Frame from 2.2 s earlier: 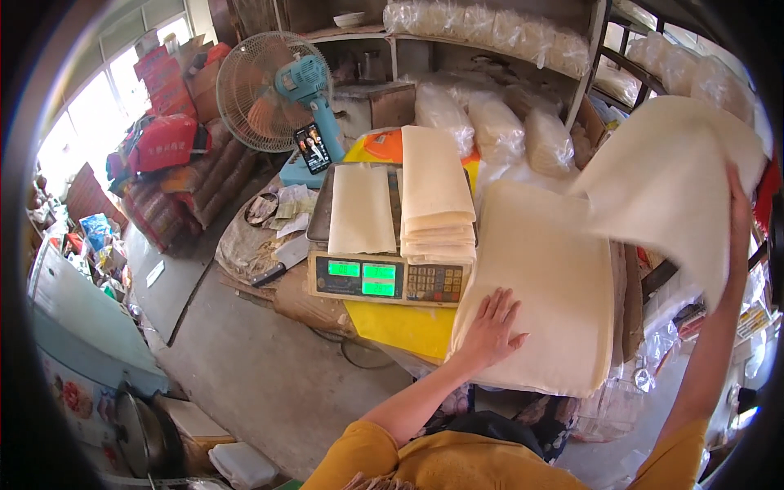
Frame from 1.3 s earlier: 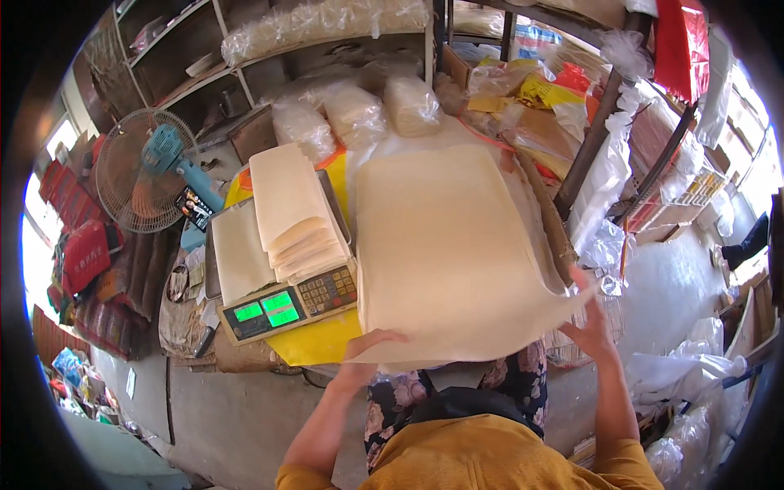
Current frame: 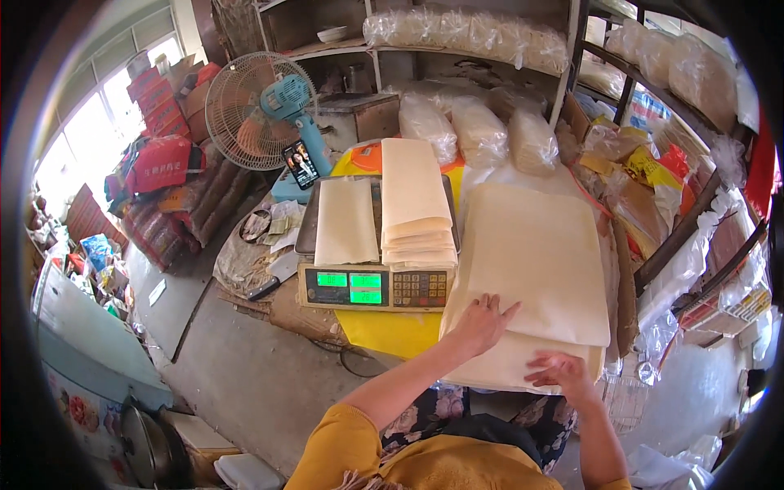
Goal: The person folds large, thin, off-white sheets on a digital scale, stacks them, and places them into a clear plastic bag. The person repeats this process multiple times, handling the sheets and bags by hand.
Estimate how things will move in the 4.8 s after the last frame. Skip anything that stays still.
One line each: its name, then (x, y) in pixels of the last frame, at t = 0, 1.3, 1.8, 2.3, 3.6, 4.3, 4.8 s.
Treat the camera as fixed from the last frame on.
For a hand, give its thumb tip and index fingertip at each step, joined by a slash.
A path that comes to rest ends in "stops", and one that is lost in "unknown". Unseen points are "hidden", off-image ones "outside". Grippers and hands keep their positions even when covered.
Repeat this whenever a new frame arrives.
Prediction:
large thin off-white sheet: (537, 279) (530, 314) (542, 311) (537, 301) (413, 182) stops
large thin off-white sheet: hidden hidden hidden hidden (527, 284) (527, 284) (531, 268)
left hand: (495, 326)/(518, 299) (502, 339)/(503, 306) (493, 314)/(485, 297) (521, 301)/(511, 273) (403, 211)/(388, 184) (420, 336)/(408, 313) (503, 342)/(498, 319)
right hand: (548, 363)/(538, 355) (567, 330)/(587, 303) (583, 334)/(586, 329) (573, 305)/(589, 277) (539, 362)/(542, 339) (476, 378)/(477, 372) (528, 348)/(535, 333)

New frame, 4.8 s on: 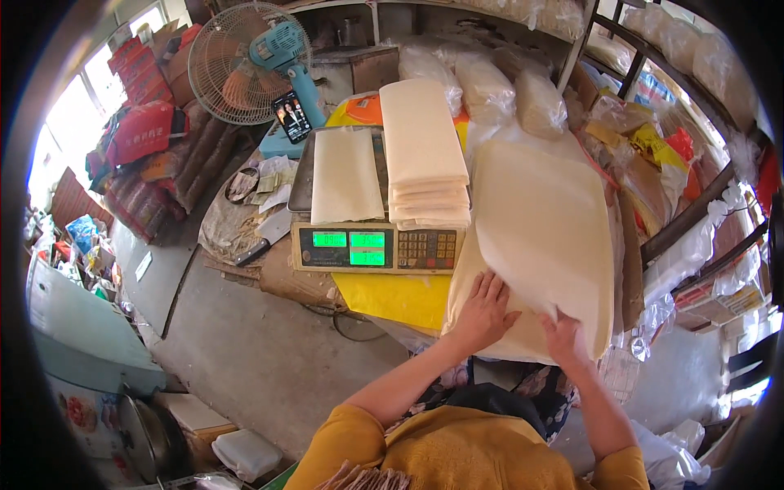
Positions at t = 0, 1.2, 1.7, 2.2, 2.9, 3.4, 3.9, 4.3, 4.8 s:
large thin off-white sheet: (544, 233) (554, 282) (541, 255) (538, 253) (571, 263) (541, 283) (533, 286) (537, 272) (530, 265)
left hand: (514, 309)/(509, 284) (487, 322)/(503, 320) (474, 276)/(467, 260) (506, 319)/(508, 282) (505, 278)/(483, 236) (491, 305)/(484, 289) (484, 303)/(499, 281) (508, 255)/(497, 223) (504, 263)/(502, 238)
right hand: (540, 317)/(546, 301) (613, 388)/(625, 350) (603, 293)/(605, 294) (596, 286)/(609, 266) (606, 304)/(599, 283) (581, 324)/(581, 319) (565, 334)/(575, 287) (585, 287)/(593, 302) (558, 285)/(570, 262)

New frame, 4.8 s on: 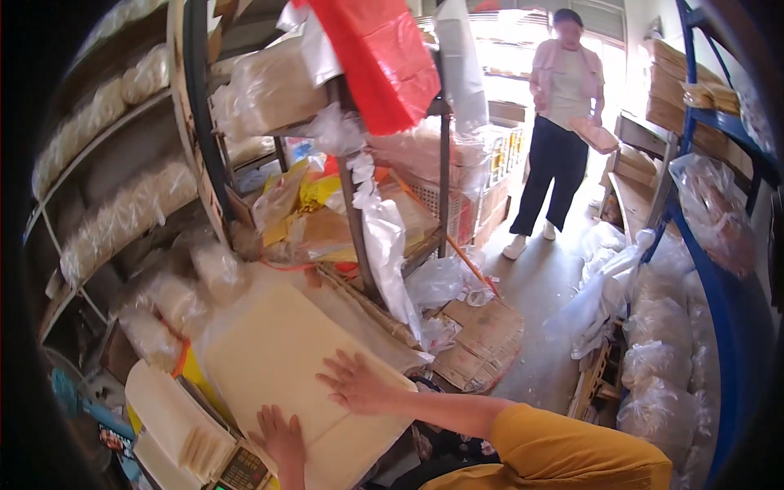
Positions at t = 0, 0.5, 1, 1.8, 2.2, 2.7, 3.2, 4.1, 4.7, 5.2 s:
clear plastic bag: hidden hidden hidden (459, 70) (464, 73) (459, 68) (453, 73) (484, 290) (398, 432) (453, 362)
left hand: (294, 422)/(274, 410) (313, 415)/(293, 398) (312, 416)/(293, 401) (313, 416)/(295, 399) (311, 414)/(294, 396) (306, 426)/(289, 409) (311, 419)/(294, 403) (441, 334)/(426, 292) (456, 360)/(444, 363) (381, 343)/(388, 354)
right hand: (334, 395)/(322, 373) (331, 400)/(319, 379) (415, 262)/(415, 268) (451, 127)/(466, 126) (472, 119)/(476, 125) (445, 177)/(428, 162) (449, 112)/(456, 117) (512, 264)/(512, 254) (465, 341)/(477, 338) (523, 298)/(523, 290)

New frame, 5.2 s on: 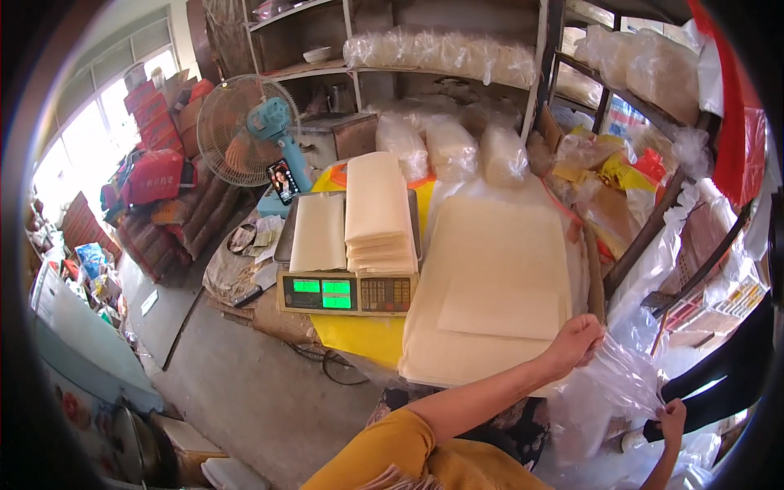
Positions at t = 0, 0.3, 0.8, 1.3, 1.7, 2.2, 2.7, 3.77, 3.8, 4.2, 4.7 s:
large thin off-white sheet: (500, 314) (500, 314) (500, 314) (500, 314) (500, 314) (500, 314) (500, 314) (388, 184) (384, 186) (382, 200) (376, 197)
clear plastic bag: (606, 392) (594, 409) (690, 374) (722, 364) (725, 367) (701, 435) hidden hidden hidden hidden hidden
wrapped packet of tan sheets: hidden hidden hidden hidden (762, 340) (696, 434) (744, 393) hidden hidden hidden hidden
left hand: (600, 326)/(596, 338) (654, 378)/(652, 373) (661, 309)/(660, 322) (717, 294)/(719, 295) (737, 292)/(736, 284) (625, 360)/(626, 353) (476, 320)/(485, 306) (403, 342)/(400, 324) (401, 344)/(398, 326) (391, 348)/(389, 333) (410, 379)/(403, 343)
right hand: (660, 411)/(667, 406) (643, 395)/(656, 366) (718, 394)/(721, 388) (746, 391)/(747, 383) unknown

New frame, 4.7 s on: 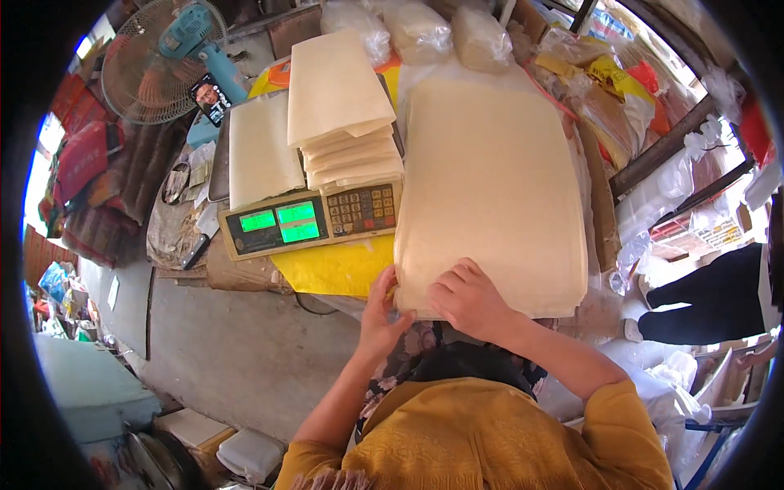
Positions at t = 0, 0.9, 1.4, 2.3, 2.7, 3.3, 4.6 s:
large thin off-white sheet: (492, 196) (492, 196) (492, 198) (506, 185) (526, 173) (569, 183) (498, 198)
left hand: (411, 312)/(396, 268) (397, 302)/(384, 270) (396, 296)/(389, 272) (428, 275)/(430, 256) (456, 235)/(432, 192) (448, 233)/(434, 189) (454, 260)/(457, 224)
right hand: (438, 304)/(439, 296) (427, 281)/(432, 279) (408, 292)/(407, 287) (500, 226)/(510, 236) (475, 243)/(472, 224) (544, 283)/(544, 247) (535, 242)/(537, 217)

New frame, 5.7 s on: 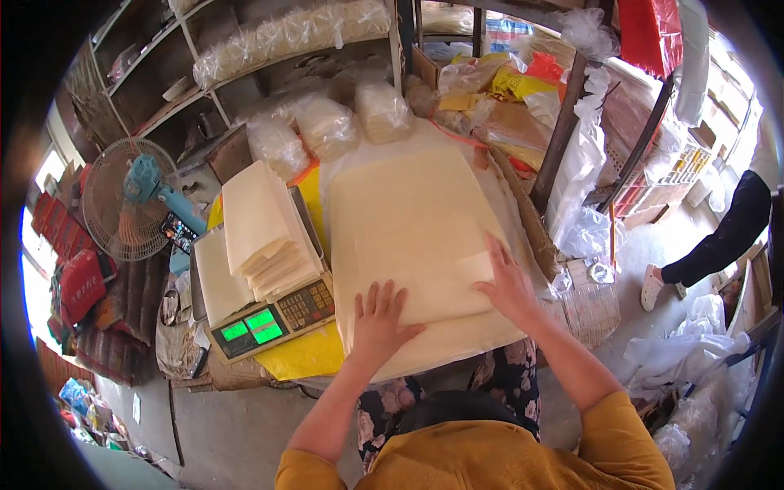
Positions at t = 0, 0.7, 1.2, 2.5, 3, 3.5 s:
large thin off-white sheet: (429, 288) (433, 276) (362, 226) (253, 205) stops
large thin off-white sheet: hidden hidden (436, 246) (415, 260) (430, 169) (424, 260)
left hand: (418, 326)/(401, 292) (412, 282)/(395, 255) (354, 288)/(316, 250) (378, 352)/(380, 337) (407, 332)/(383, 305) (391, 335)/(368, 309)
right hand: (471, 288)/(488, 243) (467, 268)/(463, 238) (453, 309)/(449, 283) (413, 325)/(410, 311) (474, 172)/(475, 160) (474, 351)/(448, 335)

